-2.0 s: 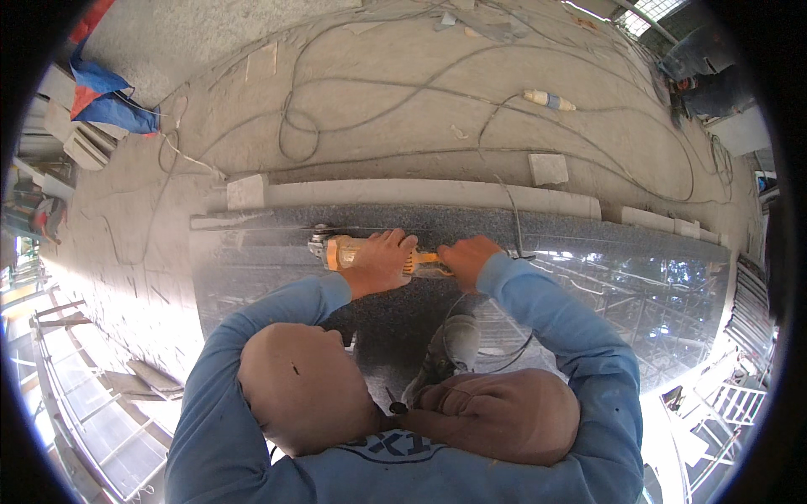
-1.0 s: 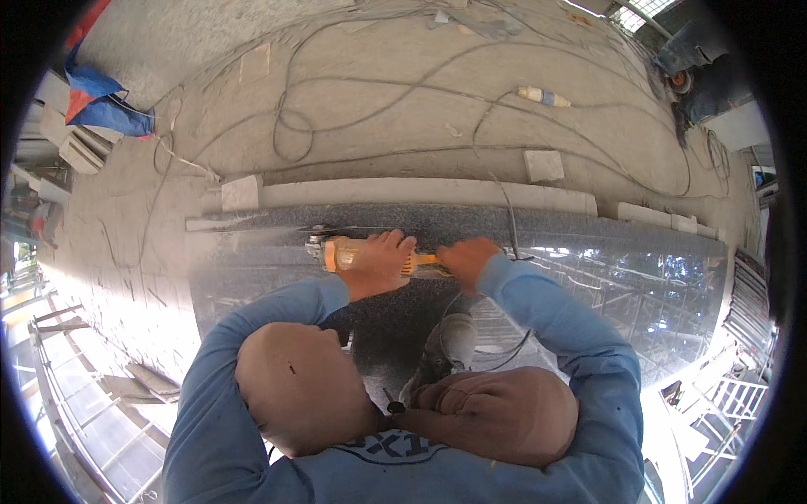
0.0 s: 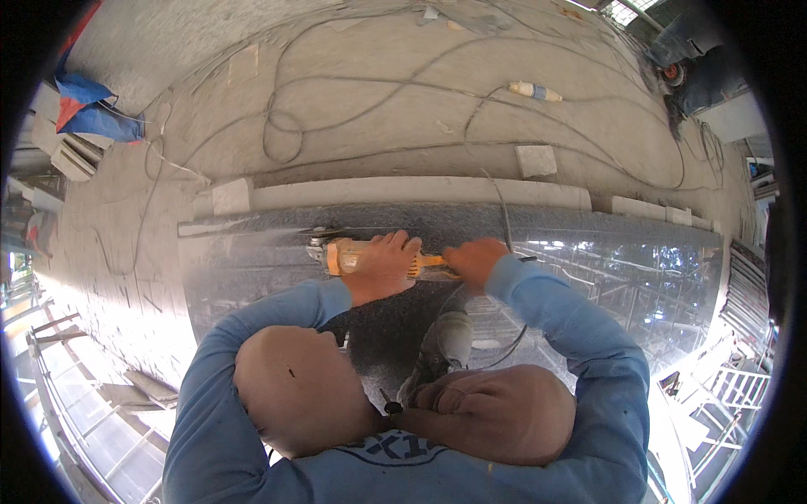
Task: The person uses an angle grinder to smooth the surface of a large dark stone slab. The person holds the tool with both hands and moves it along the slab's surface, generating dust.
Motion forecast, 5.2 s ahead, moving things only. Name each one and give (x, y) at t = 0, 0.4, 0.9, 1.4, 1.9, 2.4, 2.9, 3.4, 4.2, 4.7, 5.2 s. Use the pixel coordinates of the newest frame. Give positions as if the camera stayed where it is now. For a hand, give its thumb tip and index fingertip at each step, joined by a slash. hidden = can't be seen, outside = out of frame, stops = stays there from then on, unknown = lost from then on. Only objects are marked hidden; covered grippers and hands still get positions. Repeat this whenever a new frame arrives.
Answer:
left hand: (409, 281)/(415, 243) (408, 280)/(415, 244) (423, 282)/(431, 243) (403, 276)/(408, 240) (426, 281)/(434, 244) (406, 277)/(413, 241) (424, 282)/(431, 244) (408, 279)/(415, 242) (424, 282)/(432, 245) (403, 277)/(410, 242) (424, 282)/(433, 244)
right hand: (473, 282)/(455, 260) (468, 282)/(454, 262) (487, 290)/(472, 261) (463, 275)/(449, 258) (491, 284)/(476, 261) (469, 279)/(454, 259) (487, 286)/(472, 263) (470, 282)/(455, 260) (489, 286)/(473, 265) (465, 280)/(451, 260) (488, 282)/(473, 263)

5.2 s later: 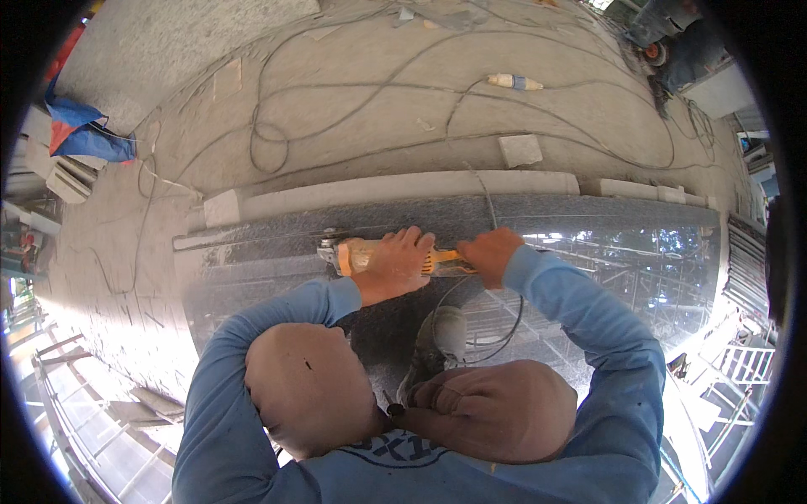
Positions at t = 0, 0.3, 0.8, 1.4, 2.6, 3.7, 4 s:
left hand: (423, 278)/(429, 240) (408, 275)/(413, 238) (421, 278)/(427, 240) (407, 275)/(412, 238) (410, 273)/(414, 236) (413, 273)/(417, 238) (427, 276)/(433, 239)
right hand: (486, 273)/(470, 256) (468, 273)/(453, 254) (483, 278)/(469, 257) (470, 273)/(452, 254) (471, 268)/(454, 251) (474, 269)/(459, 251) (489, 272)/(474, 254)

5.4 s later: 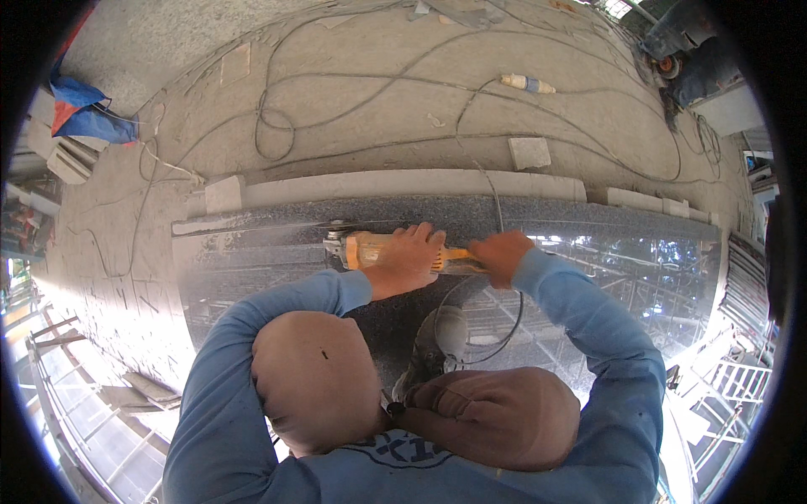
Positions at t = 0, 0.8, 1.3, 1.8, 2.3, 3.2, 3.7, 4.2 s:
orange angle grinder: (388, 253) (400, 252) (367, 245) (313, 245) (278, 247) (193, 253) (183, 237) (216, 232)
left hand: (432, 274)/(439, 238) (445, 276)/(454, 238) (412, 270)/(418, 234) (355, 267)/(357, 232) (314, 264)/(317, 233) (219, 264)/(216, 241) (209, 239)/(200, 226) (265, 241)/(259, 217)
right hand: (496, 278)/(480, 255) (511, 273)/(498, 254) (471, 261)/(459, 244) (409, 258)/(396, 240) (360, 256)/(349, 239) (243, 257)/(239, 242) (242, 247)/(234, 228) (318, 243)/(307, 223)

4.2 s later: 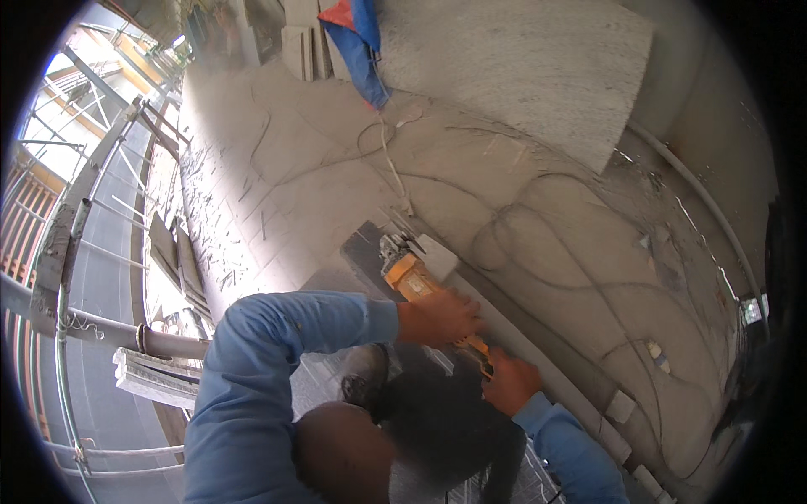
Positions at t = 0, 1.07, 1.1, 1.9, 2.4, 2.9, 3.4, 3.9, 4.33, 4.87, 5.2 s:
orange angle grinder: (426, 295) (534, 354) (539, 355) (548, 373) (511, 375) (523, 412) (500, 426) (508, 421) stops
left hand: (455, 340)/(470, 325) (543, 387)/(566, 374) (548, 387)/(570, 376) (545, 397)/(575, 380) (505, 389)/(538, 369) (520, 428)/(550, 411) (508, 448)/(534, 436) (516, 443)/(538, 432) (514, 443)/(539, 432) (512, 445)/(537, 432) (507, 441)/(534, 427)
right hand: (489, 379)/(494, 360) (567, 417)/(570, 400) (572, 417)/(574, 402) (582, 427)/(598, 407) (624, 492)/(636, 476) (604, 492)/(628, 452) (540, 472)/(547, 460) (546, 466)/(551, 457) (547, 465)/(552, 458) (546, 465)/(551, 459) (542, 462)/(545, 455)

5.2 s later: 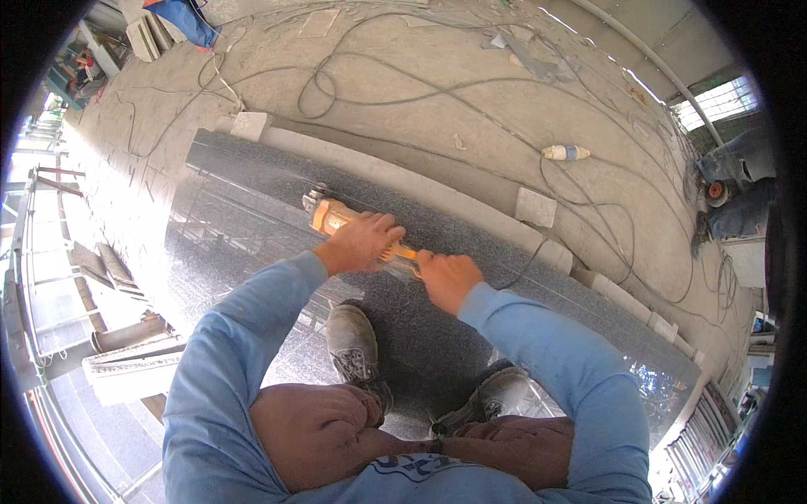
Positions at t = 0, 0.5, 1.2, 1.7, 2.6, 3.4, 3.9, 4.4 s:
orange angle grinder: (353, 229) (346, 221) (361, 232) (347, 224) (359, 232) (355, 228) (371, 238) (360, 231)
left hand: (381, 262)/(400, 233) (374, 254)/(393, 224) (394, 269)/(413, 237) (379, 256)/(397, 227) (387, 268)/(409, 237) (377, 261)/(397, 230) (400, 273)/(421, 242) (385, 267)/(406, 234)
right hand: (430, 274)/(431, 264) (417, 263)/(422, 255) (447, 283)/(446, 269) (428, 273)/(427, 256) (439, 280)/(440, 269) (426, 271)/(428, 262) (452, 288)/(453, 276) (438, 279)/(435, 264)

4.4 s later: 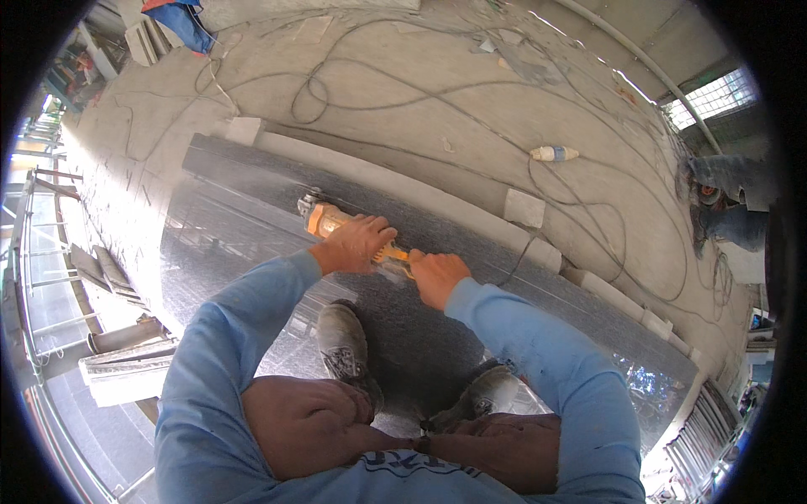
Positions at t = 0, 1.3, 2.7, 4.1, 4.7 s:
orange angle grinder: (348, 232) (347, 232) (349, 232) (346, 230) (370, 243)
left hand: (373, 267)/(393, 234) (374, 266)/(392, 235) (371, 268)/(392, 235) (369, 262)/(389, 232) (399, 280)/(419, 248)
right hand: (425, 278)/(422, 264) (420, 275)/(422, 267) (423, 276)/(422, 265) (422, 274)/(418, 260) (454, 294)/(453, 282)

